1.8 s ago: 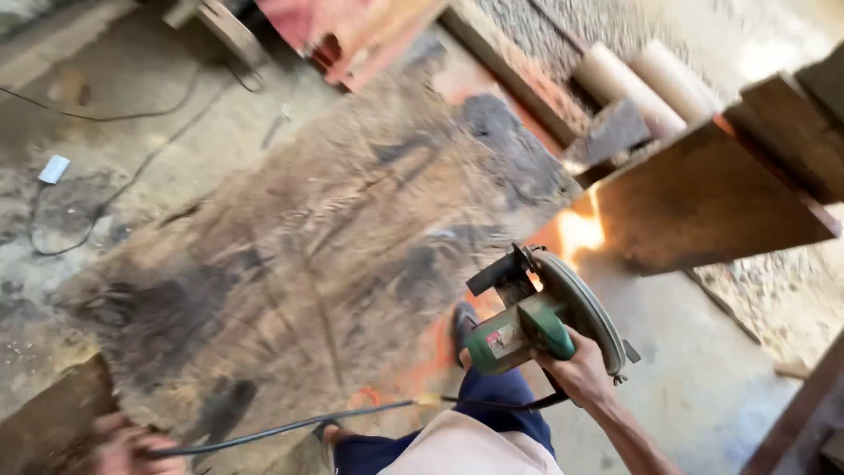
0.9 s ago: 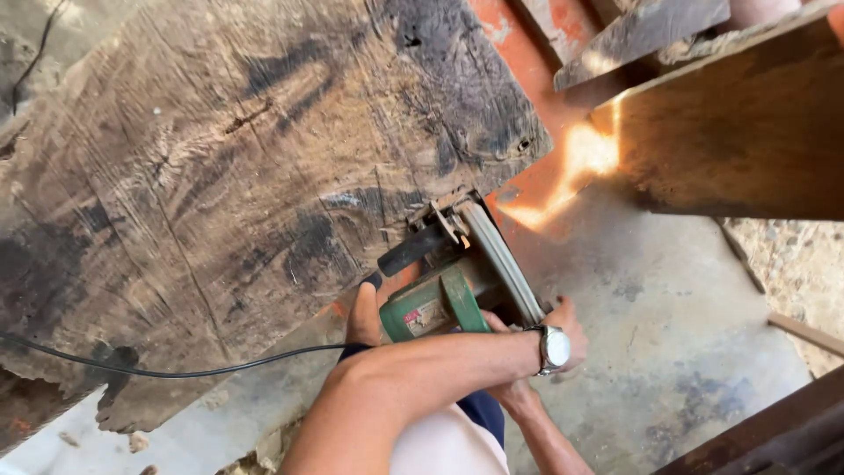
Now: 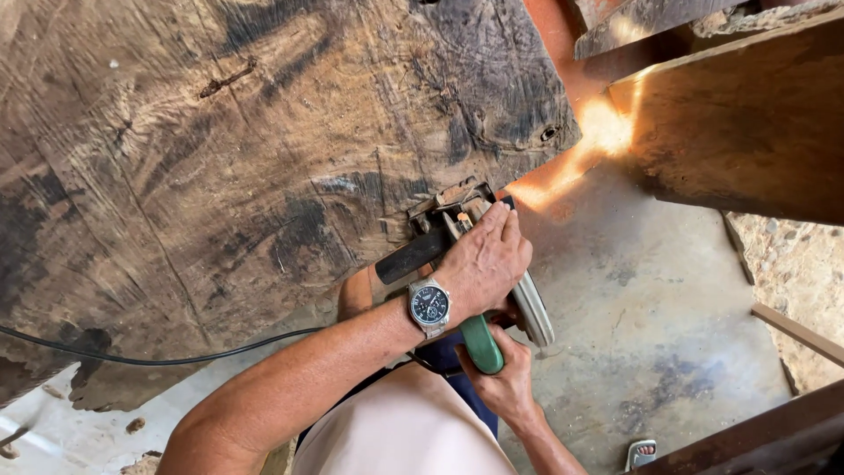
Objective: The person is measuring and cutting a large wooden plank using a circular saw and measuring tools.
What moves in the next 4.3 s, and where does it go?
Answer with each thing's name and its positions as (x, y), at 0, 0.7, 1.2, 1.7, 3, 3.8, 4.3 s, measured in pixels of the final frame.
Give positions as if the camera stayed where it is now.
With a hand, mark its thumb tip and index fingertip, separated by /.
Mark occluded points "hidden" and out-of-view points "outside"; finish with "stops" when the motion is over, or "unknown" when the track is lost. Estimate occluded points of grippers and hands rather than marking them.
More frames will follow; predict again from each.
green circular saw: (472, 274) (476, 270) (476, 268) (475, 265) (466, 248) (464, 238) (459, 232)
left hand: (503, 298)/(511, 238) (506, 288)/(509, 231) (506, 280)/(511, 228) (506, 283)/(509, 225) (492, 268)/(503, 205) (489, 254)/(501, 195) (485, 246)/(495, 189)
right hand: (457, 353)/(469, 335) (461, 347)/(473, 332) (462, 345)/(473, 331) (461, 343)/(472, 328) (449, 329)/(456, 310) (440, 317)/(452, 301) (441, 313)/(450, 292)

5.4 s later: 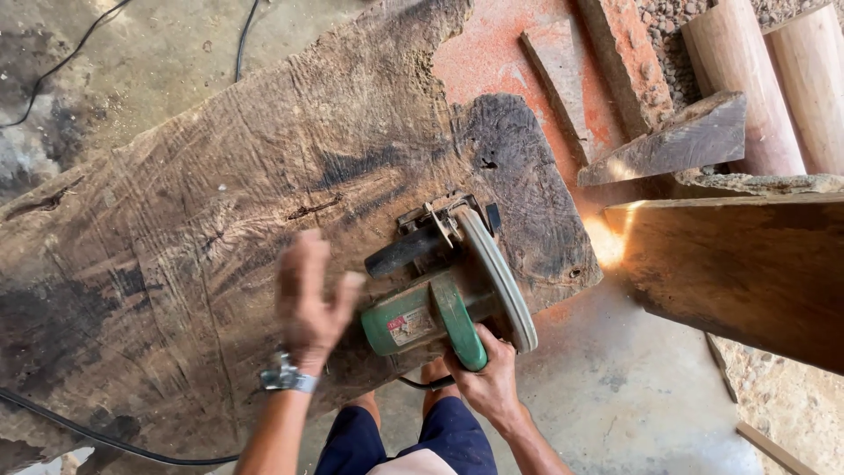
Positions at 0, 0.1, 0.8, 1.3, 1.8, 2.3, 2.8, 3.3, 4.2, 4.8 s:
green circular saw: (451, 290) (450, 288) (428, 257) (424, 241) (421, 227) (412, 214) (402, 191) (399, 179) (390, 158) (379, 138)
left hand: (365, 282)/(335, 250) (298, 279)/(256, 260) (274, 285)/(228, 274) stops
right hand: (444, 351)/(451, 338) (443, 347)/(450, 334) (418, 316)/(429, 303) (414, 299)/(424, 286) (407, 284)/(418, 260) (400, 271)/(410, 255) (390, 246)/(398, 231) (387, 235)/(393, 216) (377, 209)/(387, 191) (365, 191)/(374, 172)

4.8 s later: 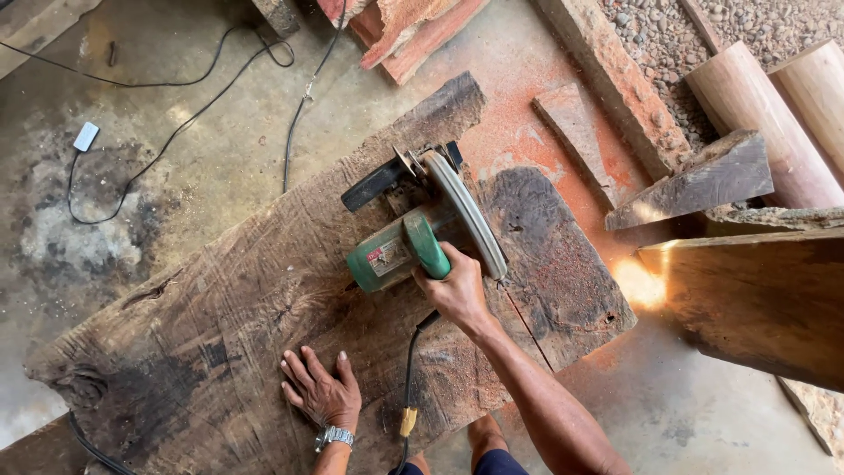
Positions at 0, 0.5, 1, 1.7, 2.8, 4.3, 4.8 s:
green circular saw: (425, 224) (423, 214) (408, 198) (390, 177) (347, 120) hidden outside
left hand: (342, 354)/(302, 347) (344, 355)/(305, 348) (343, 354)/(303, 347) (343, 351)/(304, 345) (337, 351)/(298, 346) outside unknown
right hand: (417, 272)/(423, 254) (413, 261)/(421, 243) (400, 245)/(410, 225) (387, 224)/(395, 205) (346, 162)/(352, 128) unknown

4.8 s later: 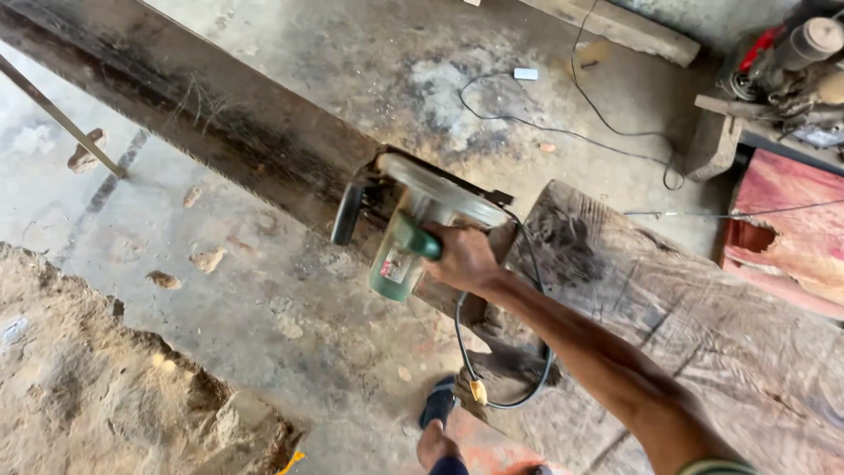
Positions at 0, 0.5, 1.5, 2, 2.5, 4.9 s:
green circular saw: (419, 222) (390, 209) (472, 212) stops
dark rounded wood offcut: (613, 398) (613, 398) (613, 398) (613, 398) (613, 398) outside
right hand: (422, 250)/(420, 236) (396, 244)/(392, 220) outside outside outside (777, 464)/(790, 469)

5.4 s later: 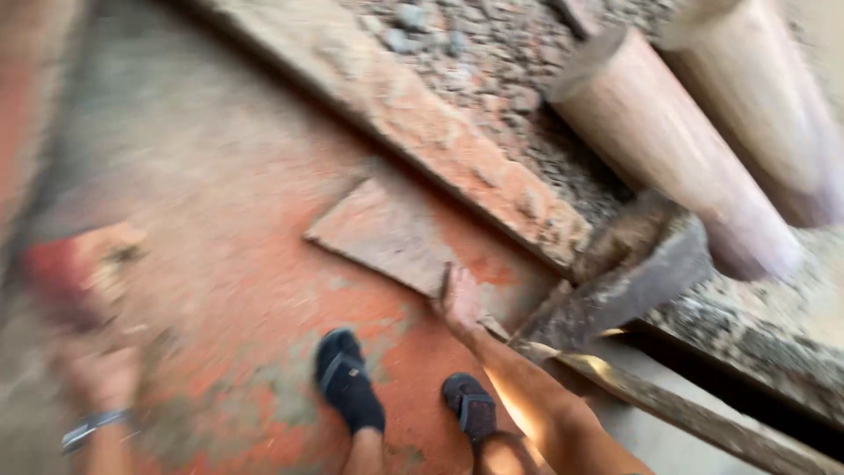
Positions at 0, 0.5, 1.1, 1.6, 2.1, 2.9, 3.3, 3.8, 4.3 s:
small red notched wood offcut: (79, 270) (99, 220) outside outside outside hidden hidden hidden hidden
flat triangular wood offcut: (389, 244) (595, 158) outside stops
thick dark wedge-shaped wood offcut: (630, 277) (630, 277) (630, 277) (527, 352) (596, 346) hidden hidden hidden hidden
left hand: (119, 325)/(90, 318) (142, 220)/(94, 202) (348, 326)/(336, 263) (456, 431)/(438, 389) unknown
right hand: (432, 297)/(452, 260) (622, 326)/(648, 284) (495, 367)/(496, 367) (514, 397)/(500, 384) (631, 374)/(604, 350) outside/(510, 474) outside outside outside

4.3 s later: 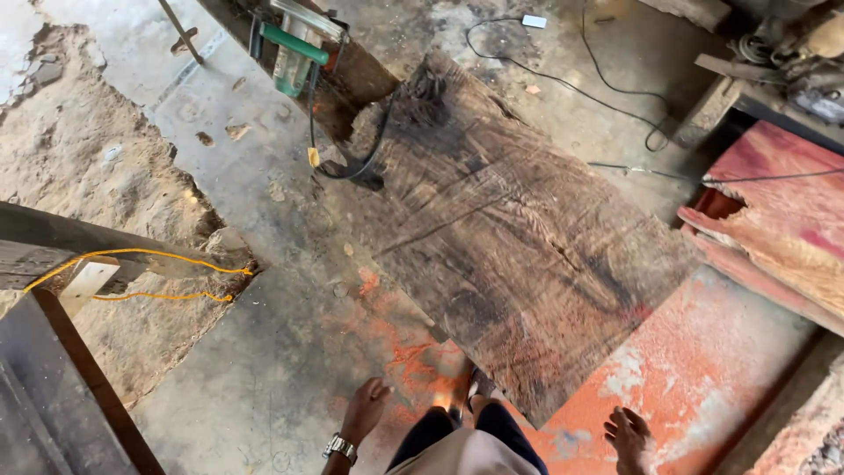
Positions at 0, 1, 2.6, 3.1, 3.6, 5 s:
large weathered wooden plank: (514, 237) (514, 237) (550, 166) (525, 200) (544, 243) (550, 179)
left hand: (393, 390)/(386, 386) (363, 113)/(361, 116) (409, 142)/(392, 140) unknown
right hand: (616, 406)/(615, 404) (433, 247)/(426, 258) (523, 302)/(530, 323) (578, 330)/(596, 347) (448, 420)/(438, 397) (631, 359)/(611, 373)

